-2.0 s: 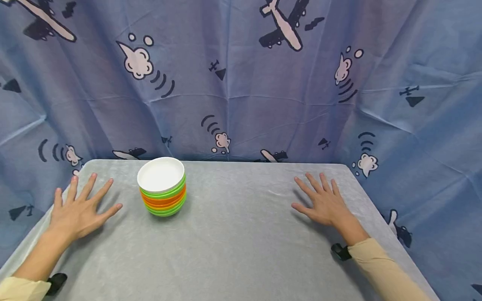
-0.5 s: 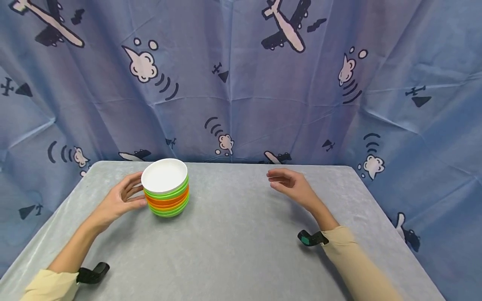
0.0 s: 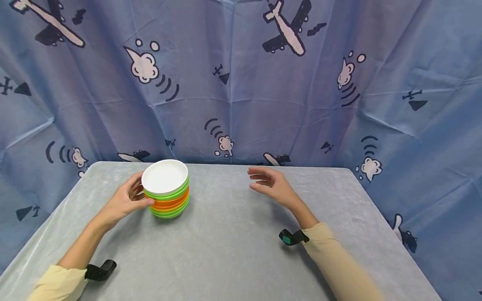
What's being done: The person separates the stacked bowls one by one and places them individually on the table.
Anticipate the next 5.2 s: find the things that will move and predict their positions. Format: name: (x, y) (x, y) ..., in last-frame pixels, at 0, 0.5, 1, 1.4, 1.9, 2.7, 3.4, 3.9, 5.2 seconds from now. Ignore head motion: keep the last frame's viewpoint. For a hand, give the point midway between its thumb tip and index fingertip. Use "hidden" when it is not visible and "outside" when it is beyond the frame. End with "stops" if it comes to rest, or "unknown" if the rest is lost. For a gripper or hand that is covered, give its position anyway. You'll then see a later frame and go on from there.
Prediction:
white bowl: (165, 177) (165, 177) (165, 177) (165, 177) (165, 176) (164, 174) (215, 157) (224, 162) (223, 171)
right hand: (258, 177) (231, 175) (205, 174) (195, 172) (183, 173) (181, 171) (229, 156) (238, 162) (236, 170)

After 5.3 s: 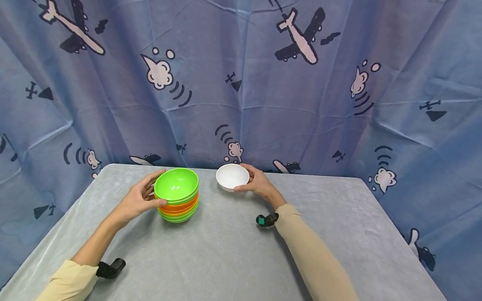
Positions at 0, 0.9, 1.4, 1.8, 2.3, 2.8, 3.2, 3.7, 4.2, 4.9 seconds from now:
right hand: (245, 176) (265, 170) (271, 173) (265, 174) (252, 175) (237, 174) (227, 176) (215, 178) (204, 179) (195, 181)

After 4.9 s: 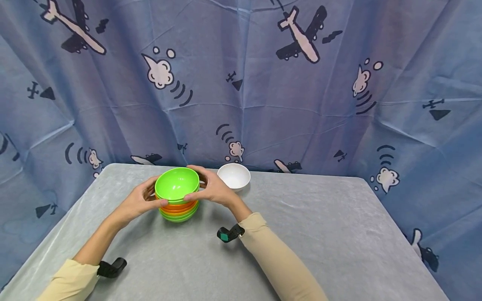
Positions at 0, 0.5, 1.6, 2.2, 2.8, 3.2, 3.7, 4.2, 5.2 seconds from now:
green bowl: (177, 184) (178, 184) (197, 167) (231, 164) (263, 165) (273, 170) (278, 175) (277, 178) (277, 179)
right hand: (196, 181) (195, 181) (213, 165) (246, 164) (278, 166) (288, 170) (292, 175) (291, 178) (293, 179)

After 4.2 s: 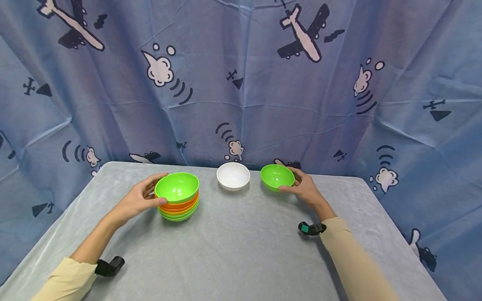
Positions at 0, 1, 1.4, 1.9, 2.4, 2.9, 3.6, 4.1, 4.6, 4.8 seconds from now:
right hand: (291, 177) (293, 179) (303, 173) (305, 172) (294, 167) (276, 164) (248, 164) (232, 168) (218, 175) (214, 176)

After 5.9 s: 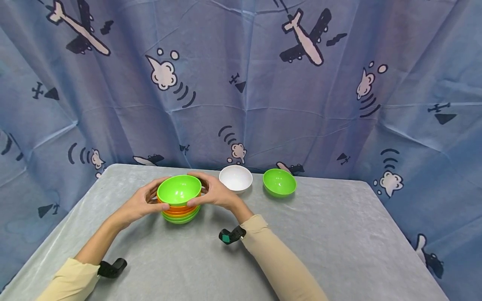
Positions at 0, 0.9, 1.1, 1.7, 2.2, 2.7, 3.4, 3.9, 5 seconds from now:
green bowl: (179, 190) (180, 186) (183, 182) (206, 175) (225, 176) (247, 176) (282, 171) (308, 172) (325, 185)
right hand: (197, 187) (198, 183) (201, 180) (222, 175) (241, 175) (260, 175) (296, 171) (321, 172) (338, 185)

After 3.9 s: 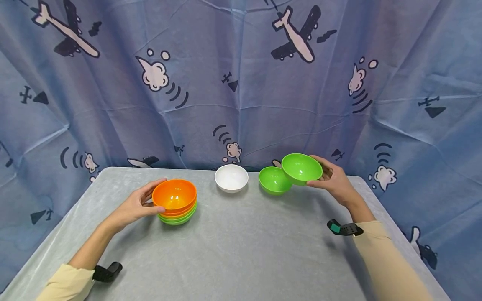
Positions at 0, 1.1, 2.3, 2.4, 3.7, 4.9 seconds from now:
green bowl: (302, 169) (319, 181) (320, 185) stops
right hand: (315, 169) (333, 181) (333, 186) (333, 185) (321, 167) (270, 164)

